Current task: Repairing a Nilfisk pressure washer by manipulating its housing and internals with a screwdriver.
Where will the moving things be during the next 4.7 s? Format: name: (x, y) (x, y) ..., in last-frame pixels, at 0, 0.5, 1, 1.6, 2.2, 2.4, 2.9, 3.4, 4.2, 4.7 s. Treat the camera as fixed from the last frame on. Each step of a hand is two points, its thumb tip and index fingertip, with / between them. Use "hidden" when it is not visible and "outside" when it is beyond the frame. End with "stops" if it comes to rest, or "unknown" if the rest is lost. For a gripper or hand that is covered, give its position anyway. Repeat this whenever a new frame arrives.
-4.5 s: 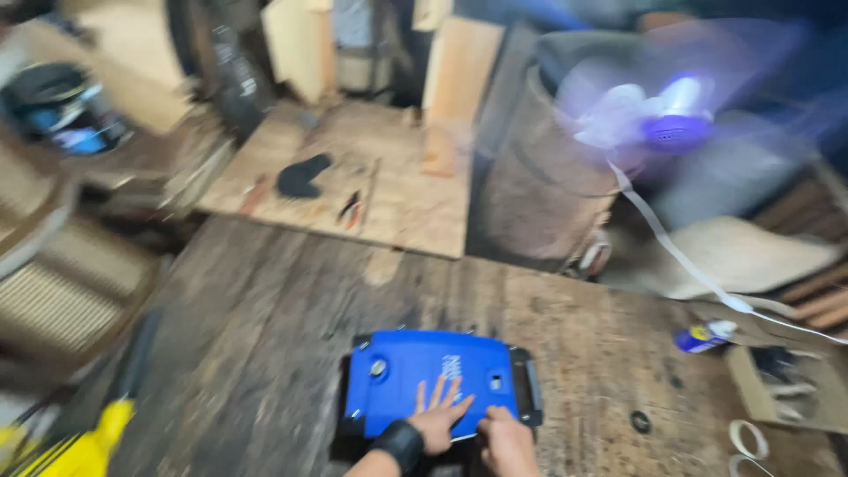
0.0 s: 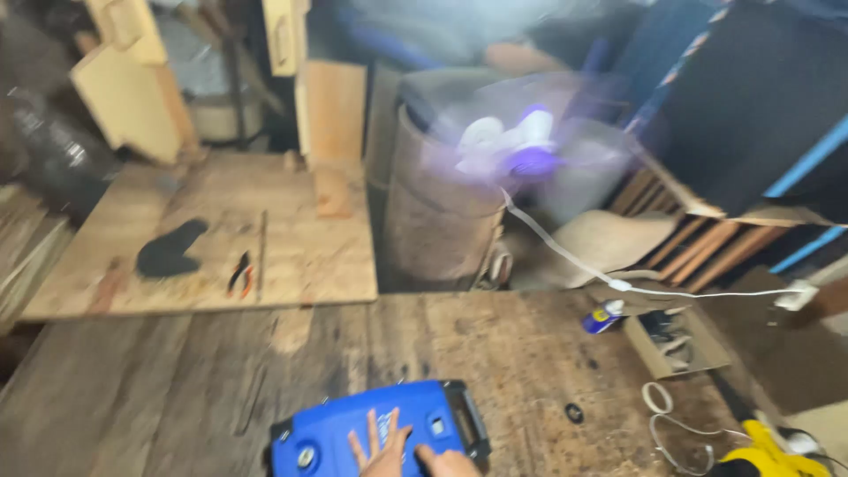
blue Nilfisk pressure washer: (375, 435) (391, 442) (387, 440) (391, 429) (391, 427) (389, 424) (389, 426) (392, 427) stops
left hand: (411, 469)/(408, 423) outside/(421, 422) outside/(421, 420) outside/(422, 415) outside/(421, 413) outside/(419, 412) outside/(419, 412) outside/(424, 410) stops
right hand: outside/(422, 448) outside/(439, 437) outside/(451, 440) (463, 474)/(474, 471) outside outside outside outside stops

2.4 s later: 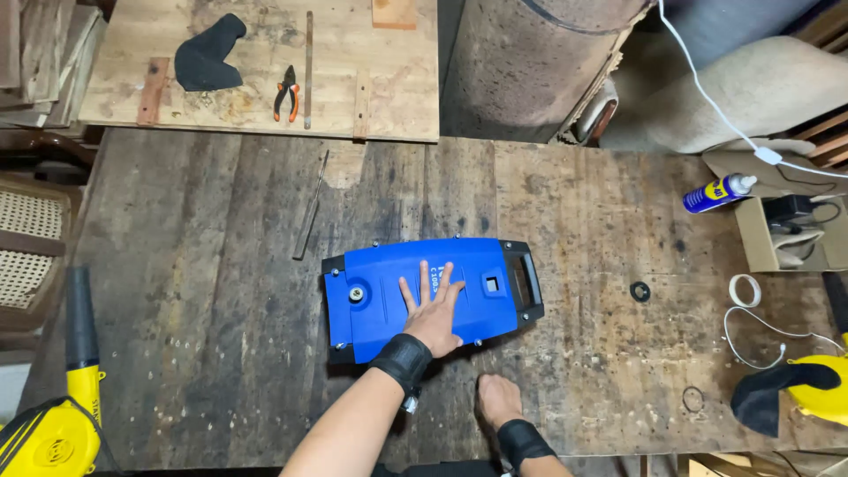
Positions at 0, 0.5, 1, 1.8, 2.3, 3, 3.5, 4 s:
left hand: (458, 350)/(460, 288) (459, 349)/(459, 288) (464, 349)/(465, 287) (466, 352)/(467, 290) (467, 352)/(467, 289) (444, 351)/(458, 296) (388, 369)/(404, 283) (389, 366)/(404, 286)
right hand: (487, 393)/(489, 396) (501, 368)/(499, 357) (511, 368)/(507, 360) (512, 374)/(506, 366) (509, 372)/(504, 364) (496, 370)/(501, 360) (504, 384)/(499, 374) (465, 352)/(465, 350)

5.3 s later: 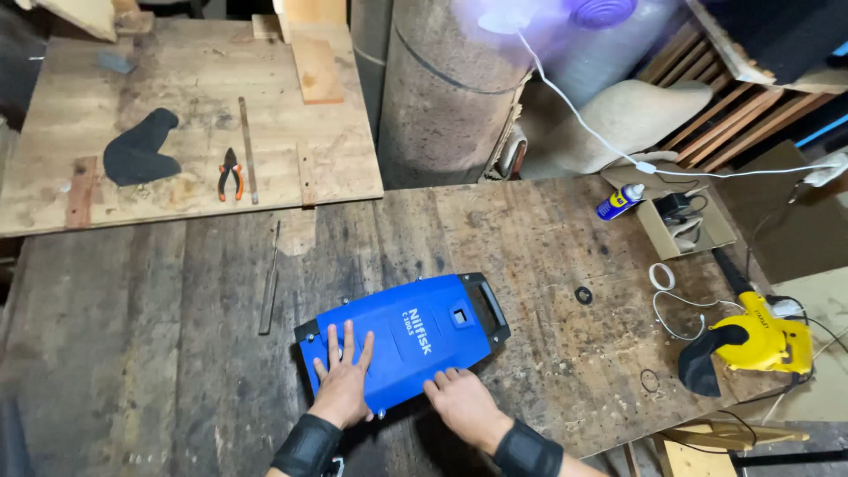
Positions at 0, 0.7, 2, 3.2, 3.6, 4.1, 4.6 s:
right hand: (444, 399)/(440, 391) (503, 398)/(507, 393) (492, 370)/(491, 369) (480, 387)/(482, 388) (493, 375)/(496, 379) (491, 376)/(494, 378) (480, 401)/(477, 385)

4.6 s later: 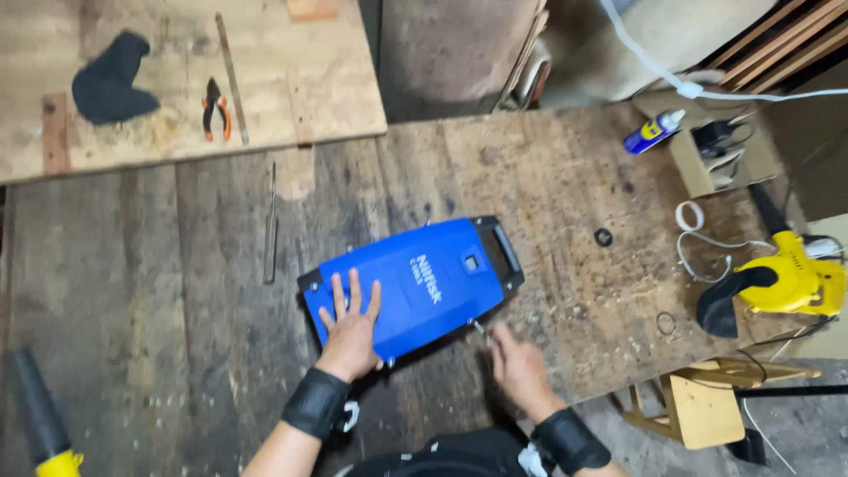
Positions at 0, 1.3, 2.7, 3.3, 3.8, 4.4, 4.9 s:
small metal hex key: (482, 331) hidden hidden (494, 323) (495, 333) (495, 344) (483, 351)
right hand: (494, 346)/(491, 331) (473, 283)/(483, 288) (442, 295)/(451, 295) (510, 331)/(519, 337) (440, 314)/(444, 309) (504, 324)/(510, 326) (498, 344)/(492, 341)

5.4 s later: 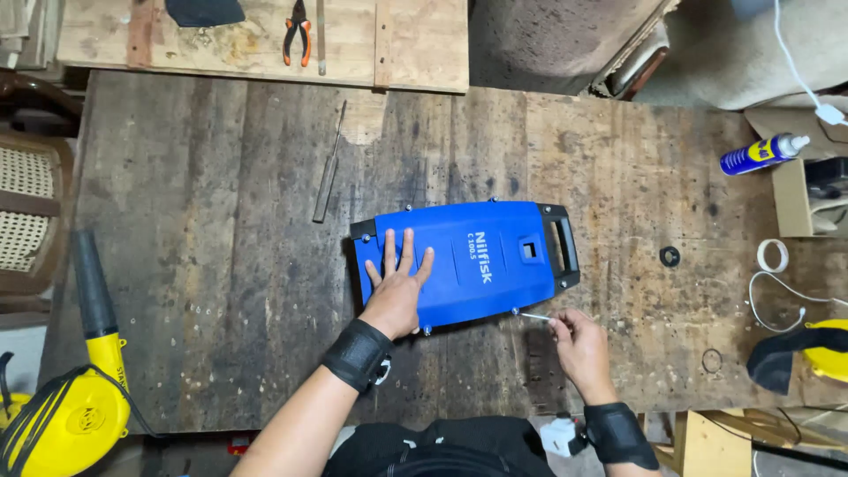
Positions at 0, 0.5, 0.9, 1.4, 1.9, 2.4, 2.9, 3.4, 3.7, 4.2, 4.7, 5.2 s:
small metal hex key: (535, 317) (532, 310) (532, 316) (527, 322) (504, 310) (534, 314) (533, 311) (531, 314) (531, 312) (537, 312) (531, 321) (530, 323)
right hand: (553, 320)/(554, 322) (549, 314)/(547, 313) (550, 320)/(549, 320) (539, 335)/(543, 340) (511, 326)/(514, 330) (557, 329)/(550, 317) (552, 326)/(548, 318) (555, 335)/(552, 324) (556, 320)/(549, 311) (560, 321)/(554, 312) (551, 340)/(547, 331) (546, 342)/(546, 333)

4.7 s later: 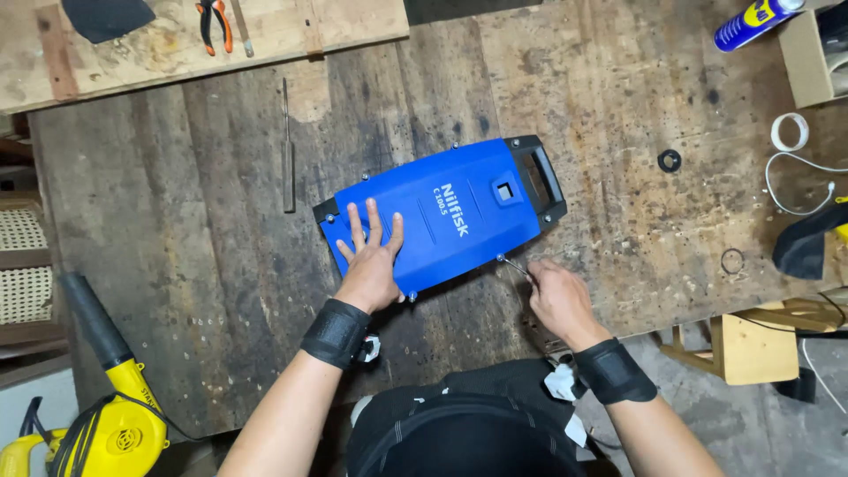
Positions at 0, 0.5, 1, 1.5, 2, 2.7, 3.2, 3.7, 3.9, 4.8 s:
small metal hex key: (515, 268) (516, 270) (494, 267) hidden hidden hidden hidden hidden hidden (542, 261)
right hand: (538, 283)/(533, 275) (534, 285)/(534, 276) (485, 280)/(497, 290) (488, 280)/(496, 269) (471, 323)/(474, 286) (480, 346)/(490, 330) (525, 348)/(530, 344) (551, 349)/(554, 346) (523, 323)/(528, 312) (546, 273)/(545, 262)

